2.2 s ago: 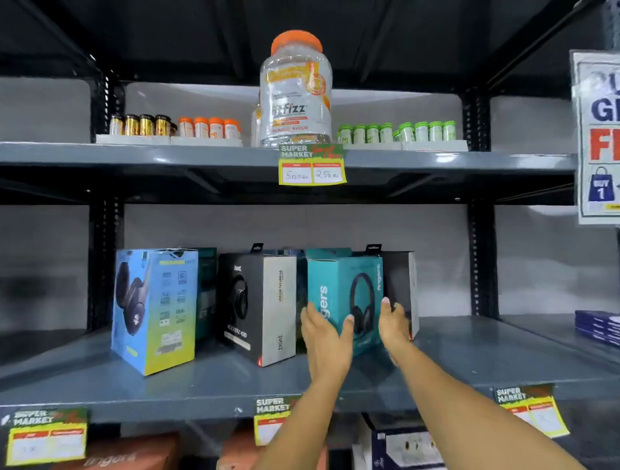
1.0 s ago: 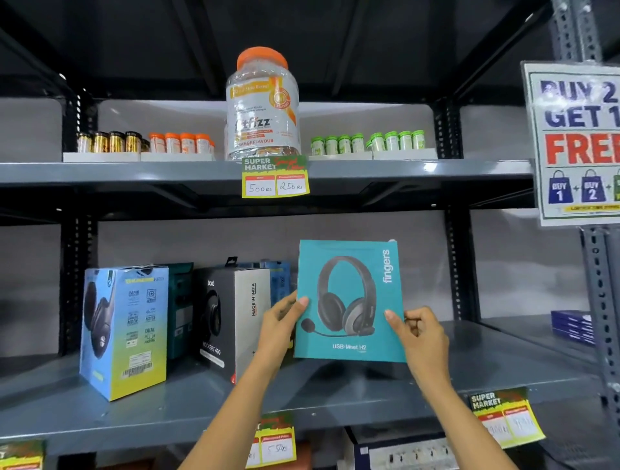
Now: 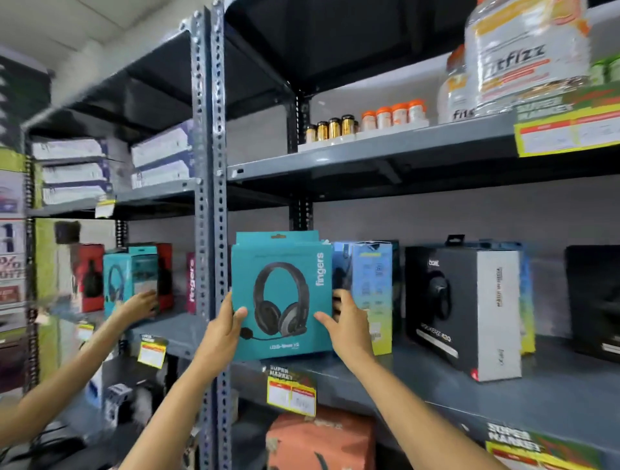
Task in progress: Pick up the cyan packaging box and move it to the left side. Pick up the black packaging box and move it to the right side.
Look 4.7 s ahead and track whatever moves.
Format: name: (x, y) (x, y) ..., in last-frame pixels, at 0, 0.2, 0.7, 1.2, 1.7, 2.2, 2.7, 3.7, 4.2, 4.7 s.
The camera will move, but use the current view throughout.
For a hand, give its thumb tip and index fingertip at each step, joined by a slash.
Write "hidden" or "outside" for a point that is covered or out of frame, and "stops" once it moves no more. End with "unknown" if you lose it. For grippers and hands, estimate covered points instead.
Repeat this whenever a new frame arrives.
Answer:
cyan Fingers headset box: (282, 298) (288, 302) (298, 298) (292, 300) stops
black boAt headphone box: (461, 310) (461, 310) (461, 310) (461, 310) (461, 310) (482, 292) (499, 293) outside outside outside
left hand: (247, 303)/(246, 288) (255, 310)/(251, 296) (265, 303)/(259, 294) (357, 308)/(365, 300) (408, 319)/(410, 307) (427, 325)/(430, 310) (447, 334)/(441, 314) outside outside/(618, 305) (346, 306)/(348, 295)
right hand: (317, 313)/(329, 295) (320, 315)/(330, 299) (326, 312)/(336, 296) (448, 313)/(473, 299) (485, 344)/(522, 319) (554, 335)/(558, 313) (575, 328)/(571, 311) outside outside (386, 321)/(426, 294)

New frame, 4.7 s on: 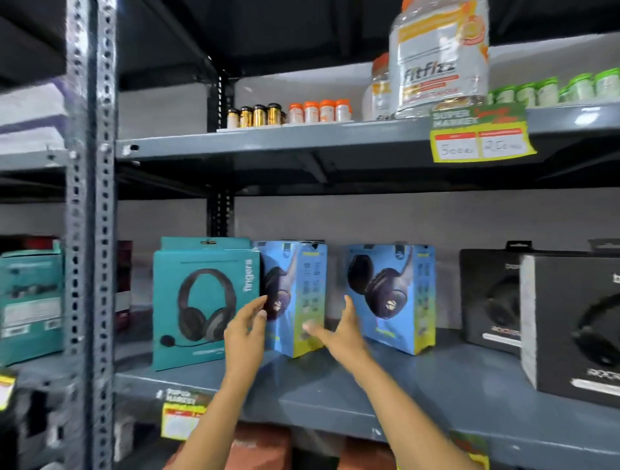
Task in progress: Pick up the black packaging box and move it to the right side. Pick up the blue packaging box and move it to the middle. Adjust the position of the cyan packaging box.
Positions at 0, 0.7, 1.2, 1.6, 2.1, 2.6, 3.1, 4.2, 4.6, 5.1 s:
cyan Fingers headset box: (206, 305) (206, 305) (206, 305) (206, 305) (206, 305) (206, 305) (206, 305) (256, 302) (255, 299) (244, 308)
blue Zebronics headphone box: (293, 296) (317, 289) (380, 293) (379, 293) (404, 314) (344, 302) (432, 316) stops
cyan Fingers headset box: (344, 286) (344, 286) (344, 286) (344, 286) (344, 286) (344, 286) (344, 286) (309, 271) hidden hidden
left hand: (262, 313)/(265, 300) (281, 316)/(261, 289) (329, 342)/(318, 301) (331, 346)/(319, 304) (358, 356)/(363, 313) (285, 335)/(274, 290) (181, 318)/(131, 310) (230, 296)/(236, 302) (224, 291)/(233, 303) (205, 297)/(222, 313)
right hand: (303, 326)/(344, 296) (345, 329)/(363, 293) (433, 343)/(429, 312) (434, 345)/(431, 311) (453, 360)/(449, 324) (380, 332)/(387, 296) (264, 322)/(278, 293) (295, 289)/(291, 301) (298, 289)/(275, 306) (292, 299)/(270, 318)

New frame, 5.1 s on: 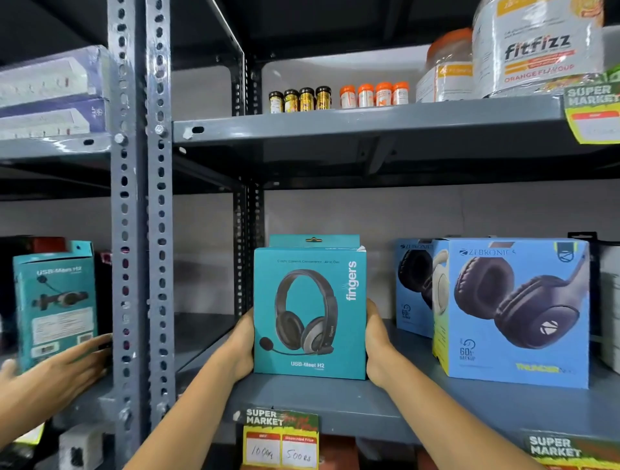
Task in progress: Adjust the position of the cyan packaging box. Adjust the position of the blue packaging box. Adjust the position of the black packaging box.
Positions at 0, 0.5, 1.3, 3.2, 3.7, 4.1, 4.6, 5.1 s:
cyan Fingers headset box: (310, 311) (306, 309) (291, 309) stops
black boAt headphone box: (610, 305) (610, 305) (610, 305) (610, 305) (610, 305) (610, 305) (610, 305) outside
blue Zebronics headphone box: (513, 312) (513, 312) (496, 311) (492, 319) stops
left hand: (267, 300)/(288, 317) (253, 299)/(279, 309) (457, 292)/(473, 296) (435, 312)/(465, 332) (435, 306)/(464, 325) unknown
right hand: (362, 299)/(342, 321) (369, 296)/(342, 309) (590, 313)/(570, 301) (537, 301)/(549, 329) (537, 298)/(547, 321) unknown

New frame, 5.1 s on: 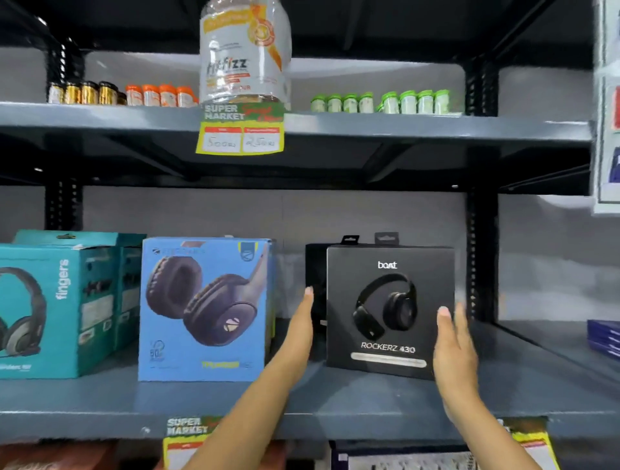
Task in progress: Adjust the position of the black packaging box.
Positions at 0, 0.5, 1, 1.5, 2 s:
black boAt headphone box: (390, 310) (359, 309) (364, 306) (362, 312) (362, 314)
black boAt headphone box: (316, 276) (351, 240) stops
left hand: (310, 288)/(318, 290) (305, 287)/(321, 303) (322, 293)/(333, 309) (313, 302)/(329, 318) (306, 308)/(324, 324)
right hand: (444, 308)/(454, 295) (419, 297)/(392, 314) (415, 294)/(397, 313) (402, 309)/(398, 325) (408, 310)/(398, 329)

